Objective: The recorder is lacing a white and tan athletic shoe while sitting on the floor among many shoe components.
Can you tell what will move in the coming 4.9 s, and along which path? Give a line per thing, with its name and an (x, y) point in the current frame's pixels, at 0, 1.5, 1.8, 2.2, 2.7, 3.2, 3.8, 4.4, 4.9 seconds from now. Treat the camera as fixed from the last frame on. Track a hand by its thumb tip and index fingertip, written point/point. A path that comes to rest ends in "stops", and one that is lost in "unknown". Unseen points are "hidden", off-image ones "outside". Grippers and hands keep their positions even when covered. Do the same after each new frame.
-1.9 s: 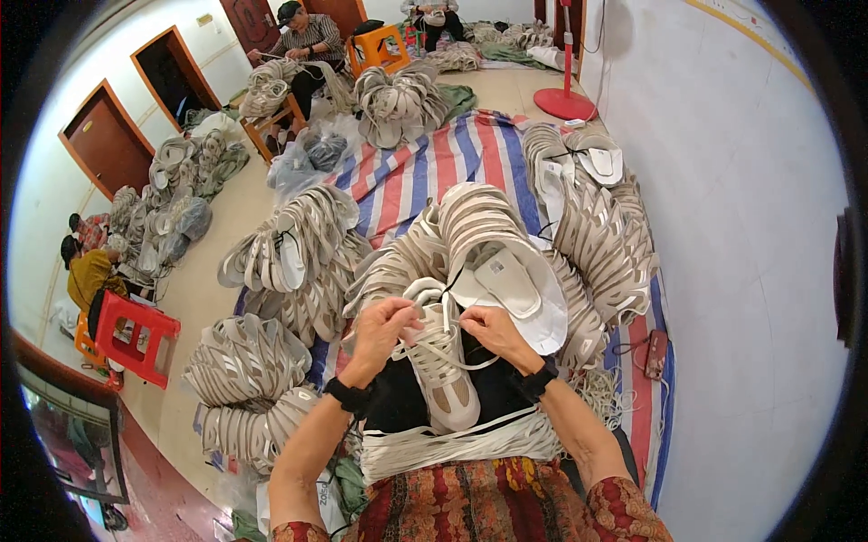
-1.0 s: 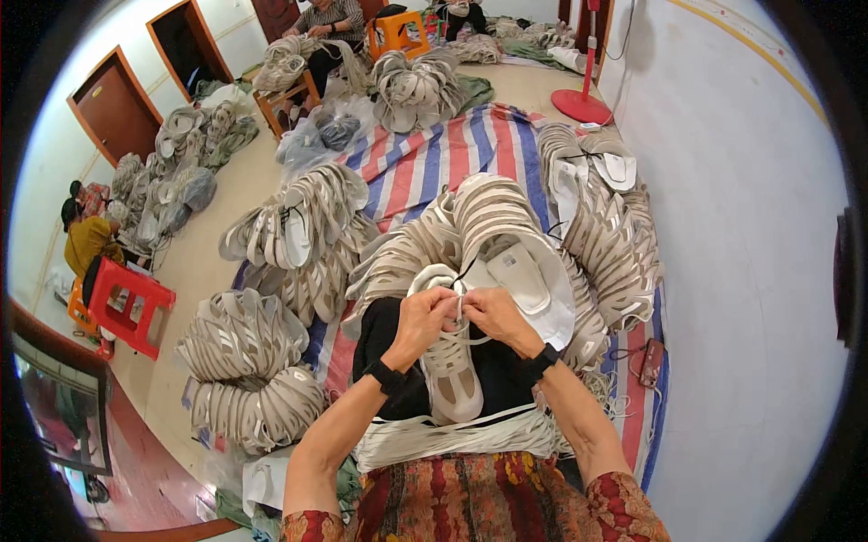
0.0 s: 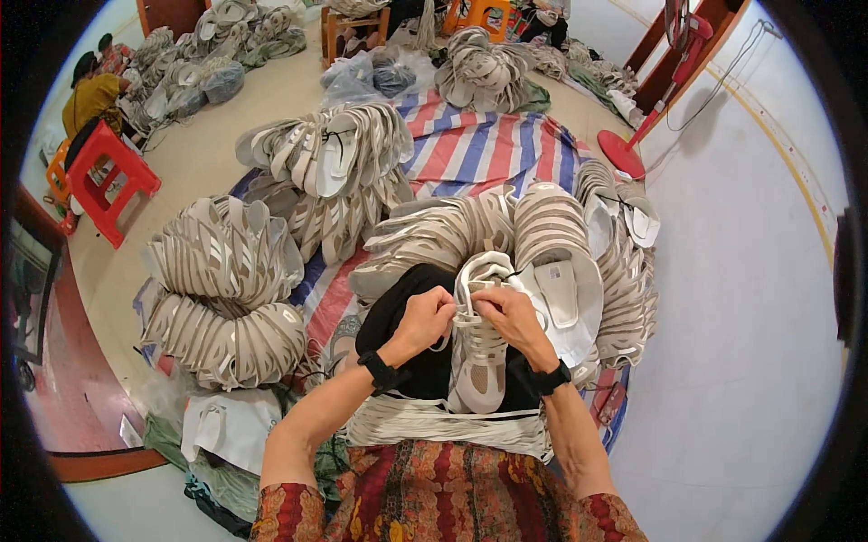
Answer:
white flat shoelace: (473, 331) (481, 330) (478, 327) (491, 316) (485, 325) (480, 314) (478, 311) (474, 313) (475, 322)
left hand: (453, 305)/(451, 310) (461, 307)/(459, 309) (466, 301)/(464, 296) (448, 307)/(446, 305) (502, 303)/(507, 299) (469, 279)/(467, 278) (446, 325)/(467, 305) (460, 353)/(458, 342) (439, 312)/(435, 280)
right hand: (479, 304)/(473, 294) (478, 317)/(481, 300) (479, 312)/(476, 301) (562, 272)/(568, 273) (523, 306)/(520, 295) (522, 310)/(519, 309) (509, 320)/(511, 301) (496, 343)/(508, 338) (475, 302)/(484, 305)

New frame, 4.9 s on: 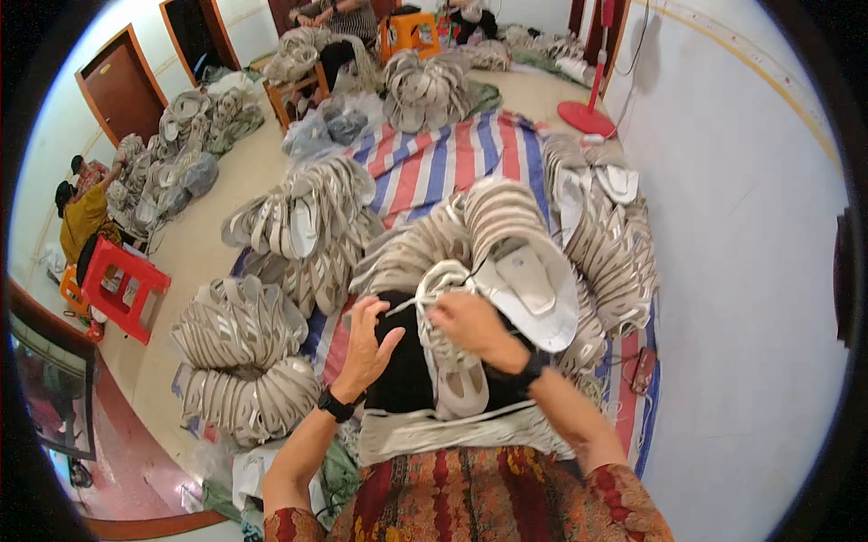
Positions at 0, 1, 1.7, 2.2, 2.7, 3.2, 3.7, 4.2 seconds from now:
white and tan shoe upper: (454, 346) (476, 342) (478, 306) (507, 292) (513, 272) (522, 286) (544, 288) (544, 288)
white flat shoelace: (445, 332) (476, 297) (476, 297) hidden hidden hidden hidden hidden
white and tan shoe upper: hidden (428, 351) (428, 351) (428, 351) (428, 351) (438, 342) (448, 359) (450, 353)
left hand: (399, 332)/(386, 305) (448, 226)/(436, 205) (471, 240)/(459, 239) (468, 245)/(452, 250) (467, 245)/(456, 262) (437, 288)/(437, 278) (440, 320)/(456, 300) (441, 308)/(453, 289)
right hand: (429, 314)/(442, 314) (483, 310)/(501, 318) (488, 290)/(507, 300) (531, 251)/(535, 265) (511, 301)/(510, 282) (501, 302)/(511, 292) (506, 315)/(501, 301) (498, 298)/(487, 278)

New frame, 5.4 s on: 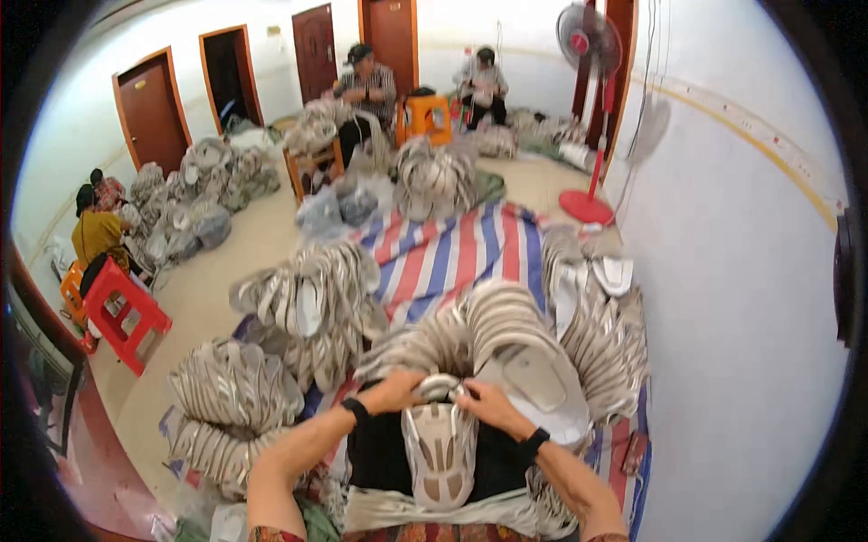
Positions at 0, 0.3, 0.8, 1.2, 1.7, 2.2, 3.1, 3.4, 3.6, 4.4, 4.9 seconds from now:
white flat shoelace: hidden hidden hidden hidden (474, 499) (506, 484) (448, 500) (443, 478) stops
left hand: (430, 394)/(432, 378) (425, 401)/(430, 387) (420, 402)/(427, 384) (415, 392)/(418, 375) (471, 481)/(480, 478) (429, 507)/(431, 515) (443, 500)/(440, 503) (431, 472)/(427, 482) (418, 455)/(418, 470) (436, 468)/(424, 476) (436, 467)/(426, 475)
right hand: (456, 392)/(463, 386) (456, 400)/(461, 386) (453, 402)/(457, 389) (474, 468)/(475, 455) (488, 499)/(493, 495) (643, 396)/(648, 389) (457, 499)/(454, 479) (459, 481)/(454, 476) (466, 469)/(465, 465) (462, 473)/(465, 471) (454, 471)/(461, 472)

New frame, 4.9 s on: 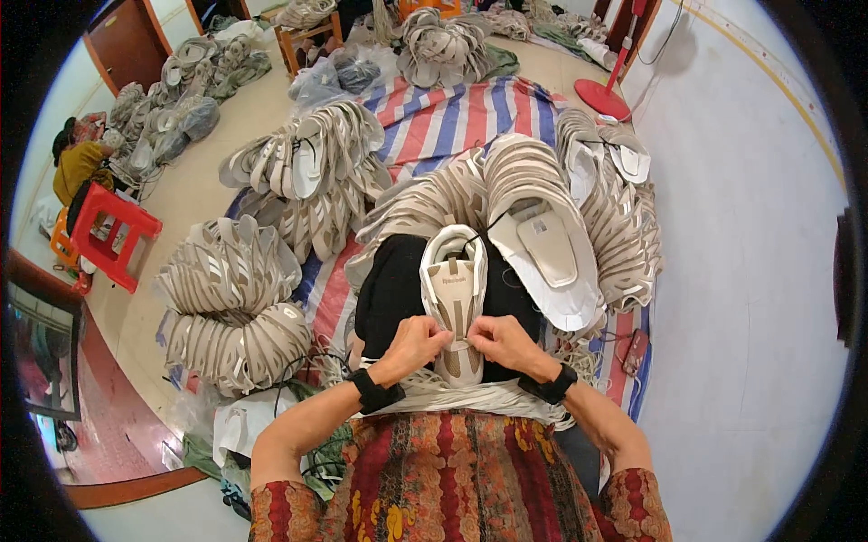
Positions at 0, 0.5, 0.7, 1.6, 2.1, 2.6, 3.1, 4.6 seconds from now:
white flat shoelace: (460, 341) (462, 342) (462, 342) (462, 341) (462, 342) (462, 340) (463, 342) (482, 342)
left hand: (450, 333)/(439, 343) (448, 343)/(439, 348) (455, 344)/(445, 343) (459, 344)/(445, 339) (464, 351)/(448, 348) (460, 348)/(448, 347) (454, 353)/(448, 348) (450, 334)/(434, 339)
right hand: (471, 339)/(478, 340) (481, 339)/(482, 335) (473, 341)/(475, 336) (471, 339)/(473, 333) (468, 340)/(470, 340) (464, 339)/(466, 336) (466, 341)/(466, 335) (571, 352)/(575, 363)

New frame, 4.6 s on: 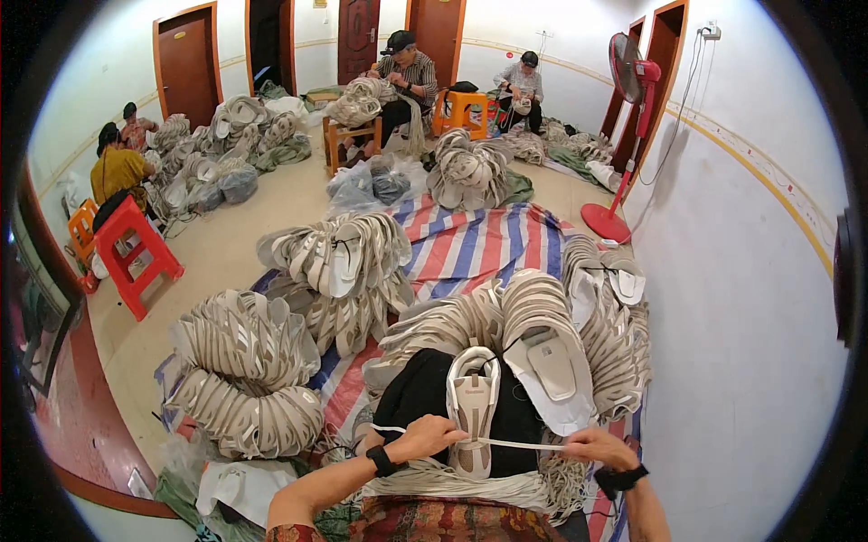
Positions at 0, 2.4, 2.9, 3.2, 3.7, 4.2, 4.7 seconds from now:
white flat shoelace: (491, 442) (484, 448) (471, 439) (475, 437) (483, 433) (485, 436) (484, 425)
left hand: (464, 434)/(448, 438) (100, 412)/(97, 405) (418, 386)/(422, 380) (484, 405)/(485, 410) (484, 428)/(478, 429) (494, 432)/(492, 429) (480, 422)/(481, 417)
right hand: (567, 450)/(570, 459) (760, 469)/(762, 461) (501, 429)/(497, 432) (494, 437)/(492, 440) (488, 435)/(488, 438) (487, 433)/(487, 441) (487, 434)/(490, 422)

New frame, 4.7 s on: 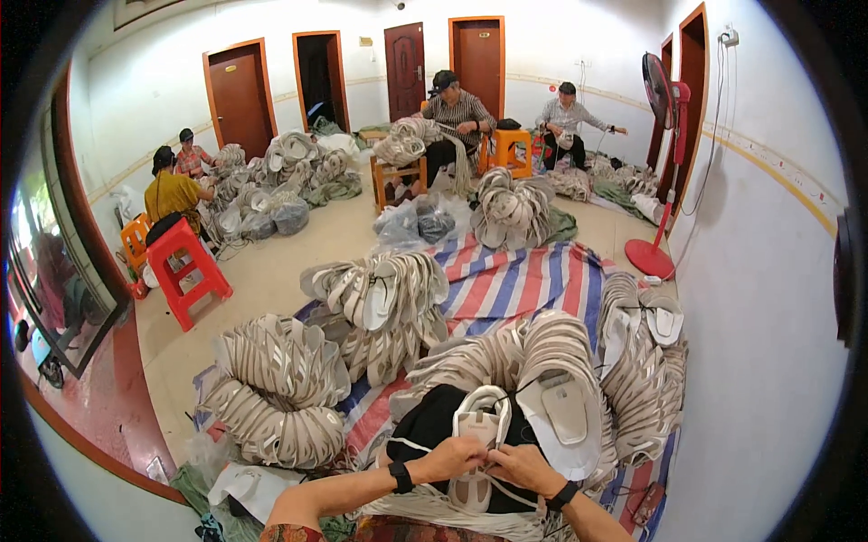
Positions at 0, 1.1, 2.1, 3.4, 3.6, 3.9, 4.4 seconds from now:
white flat shoelace: (486, 461) (472, 471) (464, 471) (473, 463) (474, 463) (472, 463) (472, 447)
left hand: (482, 457)/(483, 452) (436, 414)/(440, 391) (462, 474)/(455, 473) (477, 443)/(470, 440) (472, 421)/(466, 425) (464, 412)/(461, 421) (473, 383)/(482, 388)
right hand: (489, 469)/(492, 458) (495, 463)/(487, 455) (471, 474)/(463, 475) (484, 395)/(486, 389) (482, 427)/(491, 410) (481, 421)/(487, 419) (488, 385)/(485, 386)

